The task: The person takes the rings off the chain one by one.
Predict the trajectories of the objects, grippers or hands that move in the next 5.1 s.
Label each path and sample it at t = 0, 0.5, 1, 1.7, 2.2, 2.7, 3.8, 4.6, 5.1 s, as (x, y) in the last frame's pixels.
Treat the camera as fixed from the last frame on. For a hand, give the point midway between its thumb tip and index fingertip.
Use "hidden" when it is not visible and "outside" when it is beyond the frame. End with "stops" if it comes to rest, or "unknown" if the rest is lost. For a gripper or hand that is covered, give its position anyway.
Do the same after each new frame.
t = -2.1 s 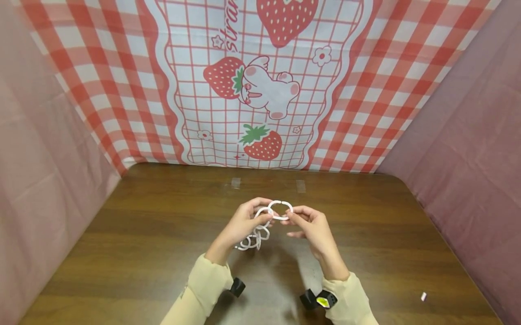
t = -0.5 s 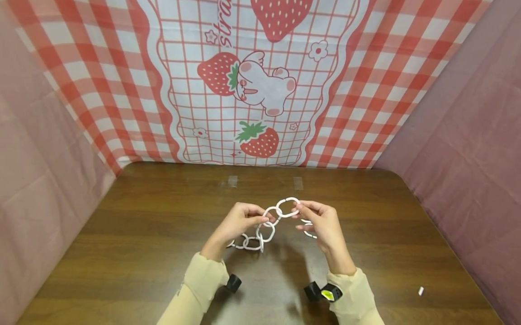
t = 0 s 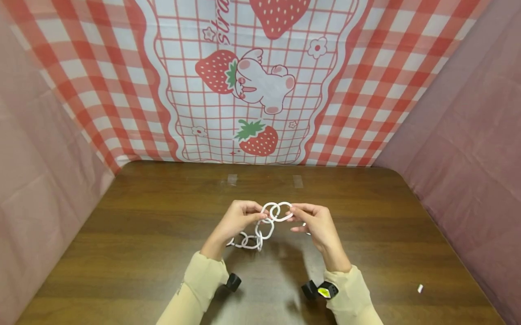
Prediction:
white plastic C-ring: (282, 211) (277, 219) (279, 220) (280, 220) (281, 218) (285, 217) (289, 221) (287, 216) (286, 215)
right hand: (295, 207) (290, 213) (290, 214) (291, 214) (293, 212) (297, 211) (301, 220) (299, 215) (299, 214)

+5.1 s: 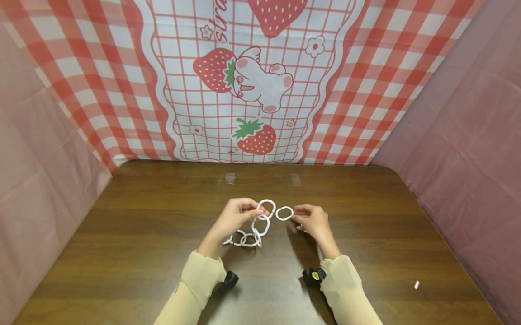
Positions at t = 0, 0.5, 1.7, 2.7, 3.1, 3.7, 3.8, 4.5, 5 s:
white plastic ring chain: (248, 238) (249, 238) (256, 238) (258, 244) (250, 239) (247, 235) stops
white plastic C-ring: (266, 209) (267, 210) (274, 215) (285, 203) (288, 200) (289, 199) (289, 199) (284, 201) (279, 203)
white plastic C-ring: (260, 225) (262, 225) (270, 229) (274, 219) (271, 211) (269, 205) (269, 205) (270, 206) (273, 208)
white plastic C-ring: (256, 237) (257, 238) (264, 237) (269, 233) (259, 225) (256, 218) stops
left hand: (269, 211) (271, 212) (278, 219) (283, 227) (272, 215) (266, 206) stops
right hand: (297, 212) (292, 207) (286, 210) (299, 200) (303, 198) (303, 200) (303, 200) (298, 202) (291, 205)

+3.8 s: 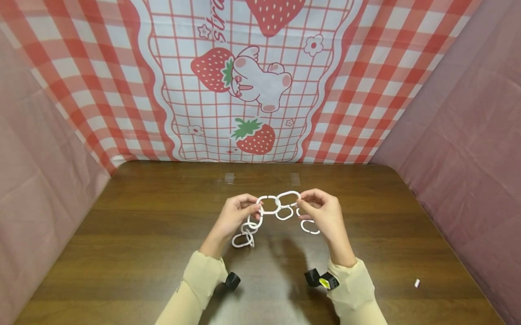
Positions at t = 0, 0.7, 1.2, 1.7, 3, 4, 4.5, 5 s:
white plastic C-ring: (288, 199) (283, 201) (279, 203) (276, 203) (277, 200) (283, 198) (290, 211) (289, 223)
white plastic C-ring: (269, 205) (270, 206) (272, 208) (274, 213) stops
left hand: (265, 205) (266, 206) (268, 207) (271, 211) stops
right hand: (303, 200) (297, 202) (290, 205) (289, 205) (290, 204) (296, 200) (301, 211) (301, 220)

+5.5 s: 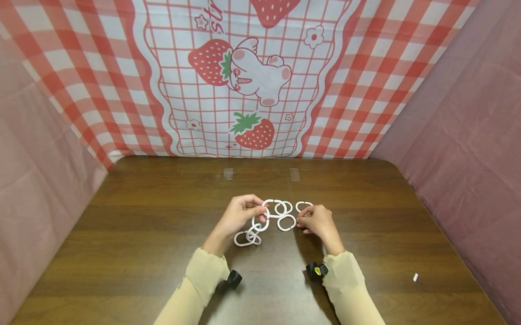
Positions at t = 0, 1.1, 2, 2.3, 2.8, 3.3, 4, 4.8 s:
white plastic ring chain: (251, 235) (252, 234) (258, 233) (258, 233) (261, 229) stops
white plastic C-ring: (260, 219) (261, 218) (271, 214) (271, 214) (270, 209) (268, 202) stops
right hand: (302, 218) (292, 201) stops

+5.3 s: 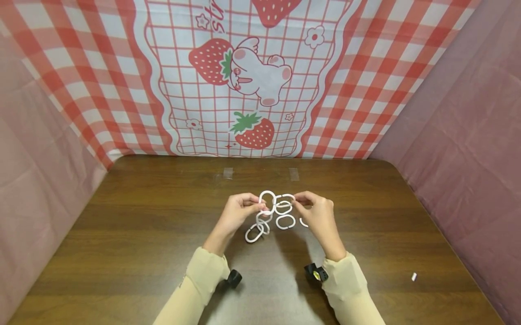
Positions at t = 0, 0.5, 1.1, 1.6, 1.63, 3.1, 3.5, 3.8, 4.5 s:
white plastic ring chain: (260, 227) (259, 226) (258, 226) (259, 226) (259, 226) (259, 228) (261, 226) (274, 225) (270, 221)
white plastic C-ring: (285, 200) (278, 202) (271, 207) (267, 208) (267, 208) hidden hidden hidden hidden
white plastic C-ring: (268, 201) (267, 201) (266, 200) (267, 201) (267, 201) (268, 204) (275, 203) (280, 202) (281, 200)
right hand: (297, 200) (290, 202) (281, 206) (280, 205) (280, 205) (274, 195) (279, 193) (282, 189) (289, 187)

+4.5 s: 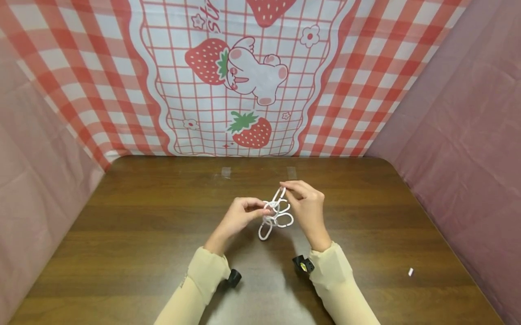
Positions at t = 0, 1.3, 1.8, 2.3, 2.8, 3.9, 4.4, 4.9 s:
white plastic ring chain: (268, 219) (264, 211) (264, 210) (263, 209) (250, 201) stops
white plastic C-ring: (278, 198) (271, 197) (272, 198) (275, 197) (275, 212) (266, 221) stops
left hand: (275, 210) (266, 200) (266, 200) (265, 199) (251, 190) stops
right hand: (286, 185) (284, 199) (283, 200) (287, 198) (283, 206) (281, 218) (281, 217) (274, 206)

